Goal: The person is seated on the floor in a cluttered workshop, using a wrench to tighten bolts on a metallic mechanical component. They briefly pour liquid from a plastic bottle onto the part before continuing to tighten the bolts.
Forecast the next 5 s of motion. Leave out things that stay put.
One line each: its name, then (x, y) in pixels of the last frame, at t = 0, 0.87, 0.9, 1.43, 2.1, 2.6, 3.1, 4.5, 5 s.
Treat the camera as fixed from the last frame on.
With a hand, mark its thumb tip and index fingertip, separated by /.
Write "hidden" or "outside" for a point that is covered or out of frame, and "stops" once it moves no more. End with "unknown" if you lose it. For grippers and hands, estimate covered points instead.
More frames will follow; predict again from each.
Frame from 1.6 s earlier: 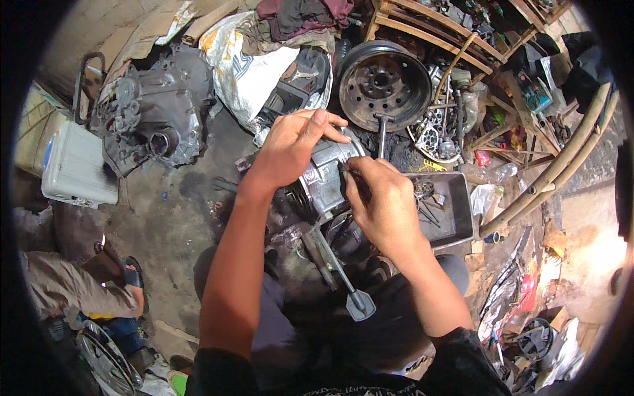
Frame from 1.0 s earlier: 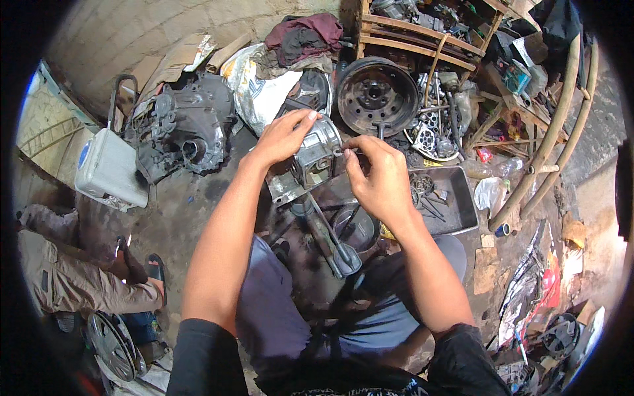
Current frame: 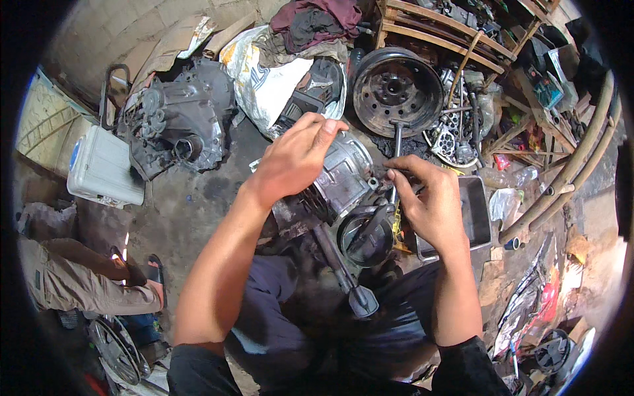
small thin metal tool: (384, 167) (371, 177) (366, 167) (368, 176) (363, 166) (359, 161) (364, 166) (374, 179) (373, 175)
left hand: (329, 120)/(340, 128) (340, 121)/(345, 131) (341, 121)/(345, 130) (340, 125)/(345, 131) (342, 127)/(345, 128) (343, 125)/(345, 126) (342, 125)/(344, 125) (271, 89)/(346, 116) (271, 89)/(346, 114)
right hand: (395, 176)/(395, 168) (381, 180)/(376, 170) (378, 174)/(373, 165) (378, 183)/(378, 177) (372, 174)/(369, 165) (370, 168)/(364, 159) (374, 175)/(369, 165) (382, 185)/(377, 173) (381, 180)/(378, 170)

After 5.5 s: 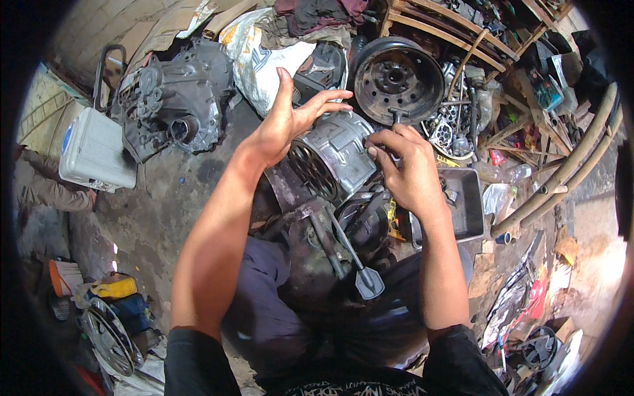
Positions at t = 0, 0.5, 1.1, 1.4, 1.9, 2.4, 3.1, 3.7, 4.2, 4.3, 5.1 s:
small thin metal tool: (369, 146) (372, 151) (375, 157) (375, 164) (376, 159) (370, 149) (371, 157) (378, 163) (372, 162) (366, 152) (380, 168)
left hand: (281, 68)/(351, 96) (279, 70)/(350, 97) (287, 69)/(353, 104) (289, 70)/(355, 107) (295, 70)/(357, 109) (305, 71)/(360, 111) (300, 70)/(361, 112) (295, 72)/(360, 113) (302, 73)/(361, 116) stops
right hand: (377, 152)/(375, 144) (378, 157)/(376, 148) (381, 162)/(378, 153) (385, 171)/(380, 161) (383, 164)/(379, 154) (378, 157)/(378, 149) (378, 162)/(376, 153) (385, 169)/(382, 163) (380, 165)/(378, 158) (376, 161)/(375, 154) (387, 173)/(387, 164)

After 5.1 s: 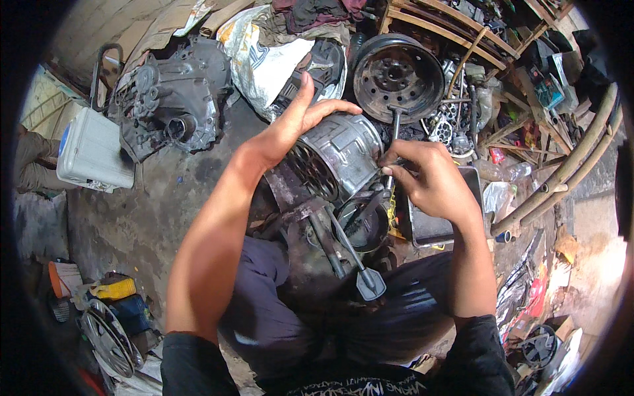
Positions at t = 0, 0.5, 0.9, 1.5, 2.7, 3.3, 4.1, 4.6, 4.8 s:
small thin metal tool: (382, 166) (386, 169) (375, 187) (367, 182) (380, 166) (373, 190) (396, 165) (377, 165) (379, 166)
left hand: (306, 72)/(361, 112) (317, 80)/(362, 118) (320, 85)/(362, 120) stops
right hand: (390, 172)/(389, 163) (388, 177)/(392, 171) (377, 196)/(381, 187) (367, 190)/(373, 186) (379, 177)/(384, 170) (366, 195)/(372, 189) (395, 171)/(395, 162) (384, 173)/(385, 163) (386, 174)/(390, 165)

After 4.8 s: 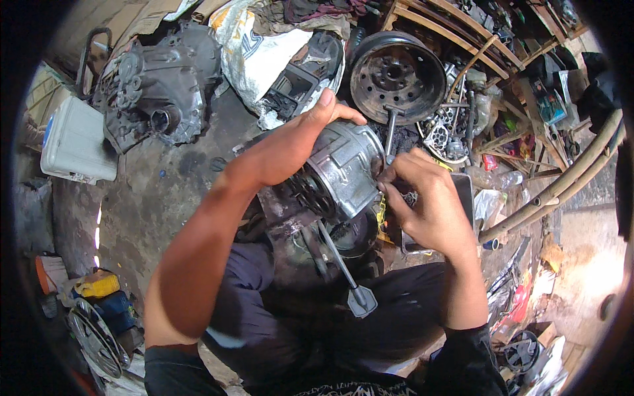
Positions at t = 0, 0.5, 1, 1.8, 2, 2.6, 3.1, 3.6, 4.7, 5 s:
small thin metal tool: (380, 180) (381, 158) (373, 159) (360, 182) (349, 167) (348, 164) (352, 190) (367, 160) (335, 179) (346, 165)
right hand: (388, 190)/(393, 181) (383, 168)/(391, 158) (379, 170)/(385, 162) (368, 193)/(372, 184) (357, 181)/(362, 173) (354, 171)/(363, 167) (360, 196)/(364, 189) (380, 168)/(369, 153) (339, 194)/(341, 189) (354, 179)/(352, 169)

